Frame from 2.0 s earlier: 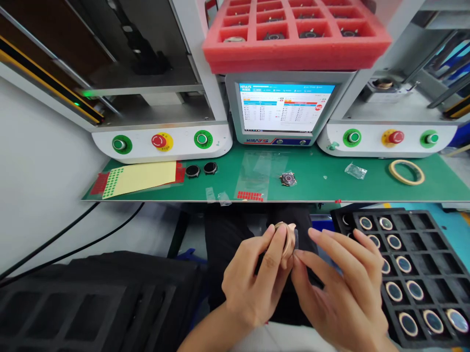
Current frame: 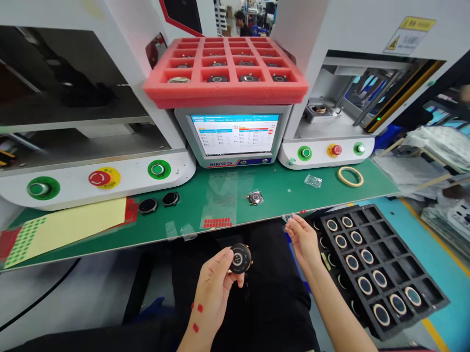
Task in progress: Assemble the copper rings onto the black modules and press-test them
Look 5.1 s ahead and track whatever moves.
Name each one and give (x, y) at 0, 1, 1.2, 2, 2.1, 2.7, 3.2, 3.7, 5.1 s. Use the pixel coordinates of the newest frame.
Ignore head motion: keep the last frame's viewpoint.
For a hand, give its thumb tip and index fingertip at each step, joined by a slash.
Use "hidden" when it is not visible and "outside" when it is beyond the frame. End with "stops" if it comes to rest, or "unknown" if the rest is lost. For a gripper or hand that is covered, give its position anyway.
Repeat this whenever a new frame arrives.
black watch module with copper ring: (239, 258) (239, 263) (241, 263) (231, 269) (231, 268) (235, 275) (191, 265) (191, 274) (243, 310)
clear protective film piece: (256, 197) (256, 197) (256, 197) (285, 198) (292, 198) stops
small red sticker: (200, 308) (203, 324) (206, 321) (192, 329) (193, 328) outside (203, 342) (207, 344) (243, 268)
small red sticker: (195, 328) (197, 343) (200, 340) (184, 351) (185, 351) outside outside outside outside
left hand: (238, 245)/(247, 258) (246, 261)/(248, 256) (246, 262)/(248, 255) (238, 266)/(239, 260) (238, 266)/(240, 260) (237, 272)/(246, 266) (197, 268)/(196, 252) (197, 274)/(194, 262) (240, 333)/(248, 269)
right hand: (289, 216)/(293, 217) (297, 213)/(301, 215) (268, 201)/(273, 195) (281, 187)/(281, 186) (286, 189)/(286, 187) (270, 234)/(267, 232) (212, 339)/(207, 340) (210, 344)/(207, 348) (245, 273)/(245, 272)

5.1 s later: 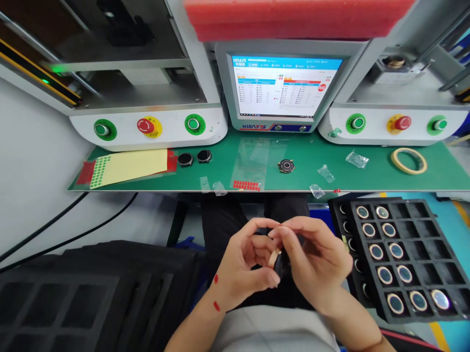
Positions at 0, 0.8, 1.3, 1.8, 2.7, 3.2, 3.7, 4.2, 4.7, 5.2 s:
black watch module with copper ring: (278, 261) (278, 250) (289, 256) (289, 255) (266, 248) (273, 248) (275, 260) (283, 265) (279, 265) (277, 287)
small red sticker: (280, 226) (289, 252) (297, 272) (294, 269) (265, 235) (265, 237) (279, 259) (277, 260) (276, 262) (274, 263)
small red sticker: (217, 306) (216, 296) (220, 306) (219, 307) (224, 309) (233, 323) (237, 329) (249, 331) (245, 330) (207, 343)
left hand: (279, 279)/(281, 229) (281, 274)/(277, 233) (289, 278)/(290, 238) (284, 272)/(293, 241) (270, 235)/(277, 248) (270, 237)/(281, 251) (276, 268)/(293, 251) (290, 268)/(298, 253) (283, 267)/(294, 257) (271, 258)/(293, 286)
right hand: (281, 231)/(283, 230) (297, 229)/(296, 236) (295, 269)/(301, 277) (291, 265)/(301, 270) (309, 243)/(310, 252) (284, 253)/(281, 232) (282, 259)/(273, 244) (285, 251)/(283, 256) (286, 255)/(281, 256) (268, 314)/(288, 256)

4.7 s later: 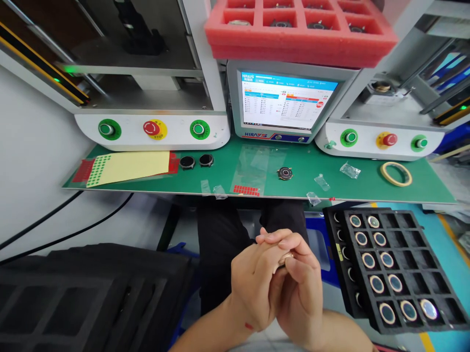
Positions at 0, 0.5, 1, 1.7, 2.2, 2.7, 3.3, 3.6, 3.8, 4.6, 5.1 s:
black watch module with copper ring: (283, 262) (282, 281) (293, 291) (295, 282) (286, 269) (257, 177) stops
small red sticker: (249, 326) (216, 334) (222, 328) (226, 316) (222, 308) (241, 274) (257, 247) (259, 257) (259, 260) (295, 174) (284, 193)
left hand: (285, 266)/(295, 257) (275, 256)/(295, 282) (287, 259)/(308, 288) (287, 262)/(303, 272) (281, 252)/(290, 260) (259, 174)/(258, 172) (254, 191)/(264, 226) (257, 205)/(264, 234) (259, 219)/(263, 239) (223, 206)/(241, 234) (249, 197)/(248, 223)
right hand: (288, 254)/(284, 254) (272, 308)/(292, 253) (284, 341)/(308, 272) (290, 334)/(310, 250) (278, 308)/(297, 249) (294, 218)/(295, 212) (261, 247)/(262, 246) (260, 254)/(260, 256) (258, 260)/(260, 257) (300, 172)/(297, 175) (281, 183)/(286, 160)

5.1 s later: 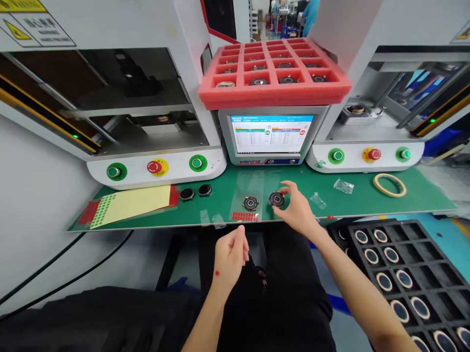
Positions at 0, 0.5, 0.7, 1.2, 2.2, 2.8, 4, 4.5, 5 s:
black watch module with copper ring: (277, 199) (272, 285) (274, 297) (282, 298) (274, 292) (276, 296) (256, 278) (259, 292) (265, 297)
small red sticker: (279, 217) (256, 264) (252, 284) (270, 263) (286, 299) (280, 303) (256, 276) (260, 290) (258, 289)
left hand: (245, 225)/(247, 252) (258, 263)/(282, 304) (271, 284)/(285, 303) (269, 277)/(306, 301) (274, 317)/(268, 265) (276, 321)/(274, 270) (255, 276)/(268, 278) (259, 292)/(274, 296) (269, 304)/(282, 291)
right hand: (277, 206)/(279, 183) (283, 290)/(254, 272) (289, 301)/(252, 295) (308, 310)/(272, 269) (286, 306)/(288, 307) (279, 315)/(288, 313) (302, 290)/(306, 290) (270, 292)/(263, 274) (266, 301)/(261, 280)

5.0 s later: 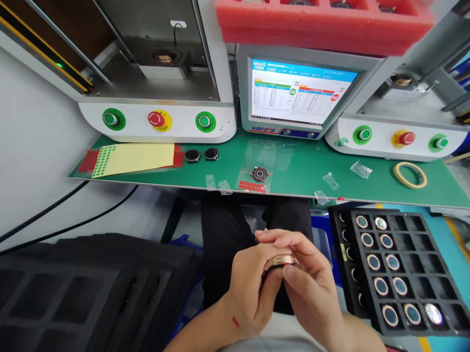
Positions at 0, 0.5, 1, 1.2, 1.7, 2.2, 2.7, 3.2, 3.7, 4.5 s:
black watch module with copper ring: (259, 174) (259, 174) (259, 174) (259, 174) (259, 174) (259, 174) (257, 174) (259, 172) (262, 167) (274, 161)
black watch module with copper ring: (279, 264) (286, 273) (275, 270) (280, 279) (288, 284) (295, 247) (305, 214) (309, 222) (317, 195) (296, 163)
left hand: (281, 271)/(298, 261) (289, 278)/(308, 265) (268, 252)/(285, 274) (272, 254)/(288, 276) (285, 258)/(296, 279) (279, 216)/(302, 254) (258, 180)/(261, 168) (259, 175)/(261, 168) (267, 174)/(266, 161) (276, 154)/(271, 154)
right hand: (284, 269)/(280, 249) (291, 267)/(289, 270) (275, 312)/(300, 247) (273, 302)/(311, 260) (286, 322)/(307, 283) (289, 270)/(312, 233) (299, 225)/(315, 205) (300, 232)/(319, 216) (307, 203)/(315, 187) (293, 159)/(293, 154)

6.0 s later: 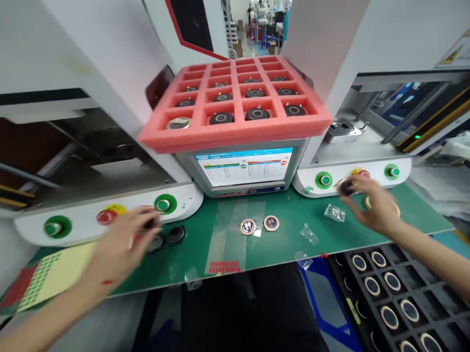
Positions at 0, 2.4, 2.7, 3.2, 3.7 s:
black watch module with copper ring: (271, 223) hidden hidden (337, 125) (342, 126)
black watch module with copper ring: (347, 187) (307, 216) stops

